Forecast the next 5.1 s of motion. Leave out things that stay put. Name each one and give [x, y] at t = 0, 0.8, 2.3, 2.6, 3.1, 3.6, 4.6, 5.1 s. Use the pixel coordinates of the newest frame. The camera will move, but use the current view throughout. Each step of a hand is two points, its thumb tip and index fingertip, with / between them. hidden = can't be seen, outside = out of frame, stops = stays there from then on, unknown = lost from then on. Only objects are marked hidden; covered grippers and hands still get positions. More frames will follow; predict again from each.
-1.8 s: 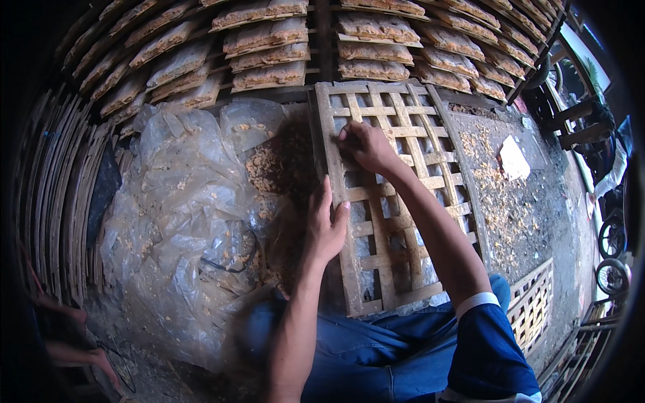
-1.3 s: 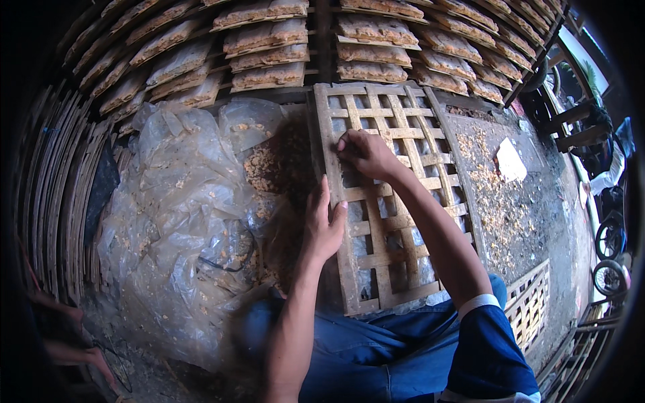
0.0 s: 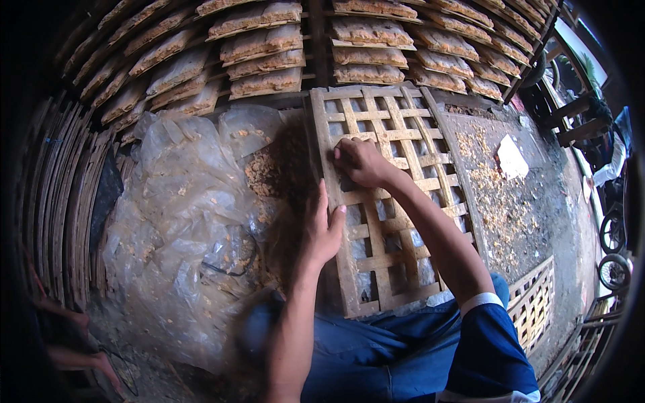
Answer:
right hand: [336, 162]/[341, 155] [498, 206]/[502, 203] [451, 172]/[449, 143] [441, 166]/[437, 145] [451, 163]/[444, 150] [469, 164]/[469, 151] [496, 208]/[499, 202] [433, 176]/[438, 151]

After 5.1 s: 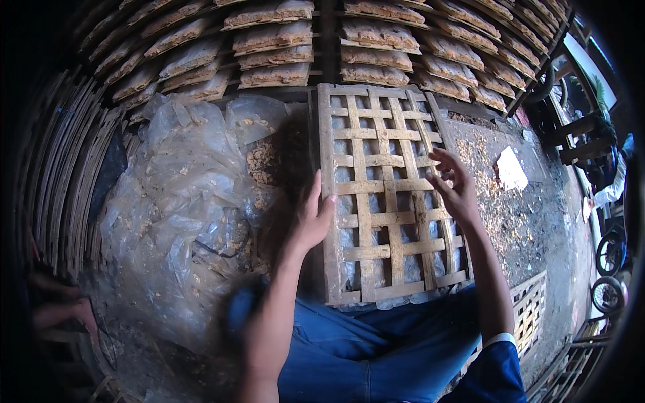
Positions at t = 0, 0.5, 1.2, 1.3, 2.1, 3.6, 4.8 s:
right hand: [428, 175]/[435, 151] [341, 179]/[342, 150] [343, 176]/[338, 158] [343, 176]/[338, 159] [389, 159]/[385, 140] [352, 247]/[352, 238] [347, 274]/[354, 268]

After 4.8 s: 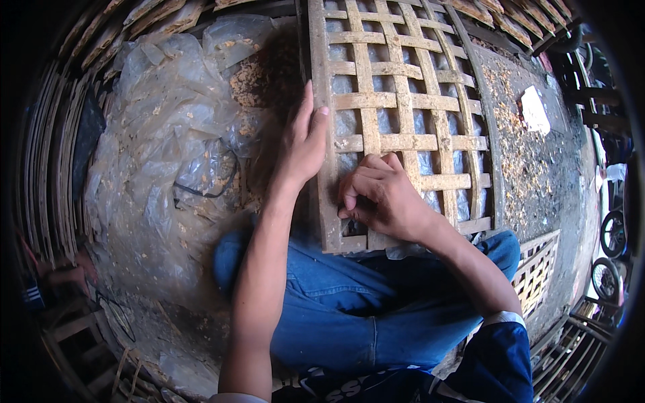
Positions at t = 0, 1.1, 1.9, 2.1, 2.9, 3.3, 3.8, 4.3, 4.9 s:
right hand: [350, 211]/[358, 205] [382, 183]/[387, 154] [354, 198]/[357, 194] [353, 197]/[356, 197] [553, 140]/[559, 141] [447, 110]/[460, 88] [351, 159]/[345, 150] [539, 85]/[533, 74] [531, 156]/[530, 152]

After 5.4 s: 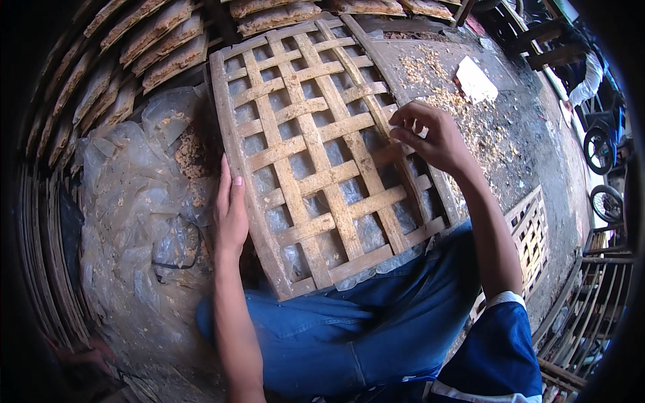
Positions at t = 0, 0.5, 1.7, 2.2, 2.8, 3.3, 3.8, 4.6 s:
right hand: [401, 130]/[402, 123] [371, 168]/[369, 160] [368, 166]/[368, 163] [366, 167]/[364, 159] [482, 115]/[479, 108] [397, 147]/[398, 137] [373, 162]/[372, 157] [451, 105]/[449, 97]

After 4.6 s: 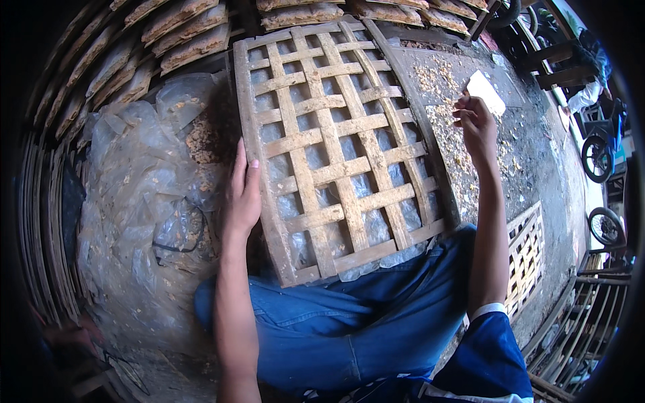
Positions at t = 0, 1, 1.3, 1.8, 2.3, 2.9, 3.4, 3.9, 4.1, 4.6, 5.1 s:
right hand: [457, 113]/[456, 105] [369, 138]/[375, 139] [364, 136]/[371, 136] [414, 102]/[419, 103] [441, 116]/[443, 113] [372, 145]/[381, 136] [378, 140]/[386, 134] [452, 124]/[456, 117] [388, 168]/[393, 160] [379, 164]/[385, 164] [472, 132]/[467, 122]

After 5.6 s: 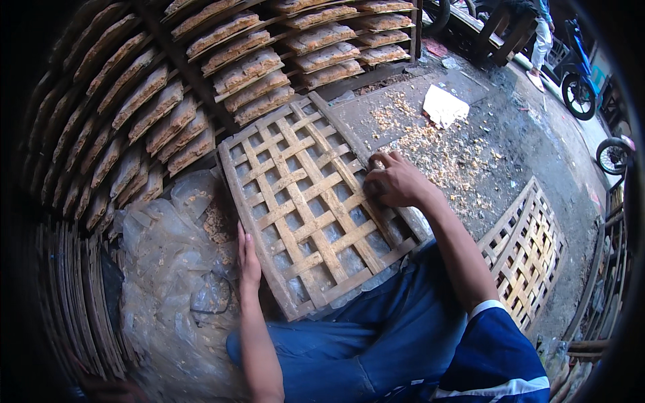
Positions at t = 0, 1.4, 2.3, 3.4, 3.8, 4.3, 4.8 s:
right hand: [376, 191]/[370, 182] [415, 161]/[417, 163] [435, 266]/[436, 238] [446, 302]/[444, 286] [444, 306]/[441, 289] [444, 304]/[444, 281] [449, 295]/[454, 262]

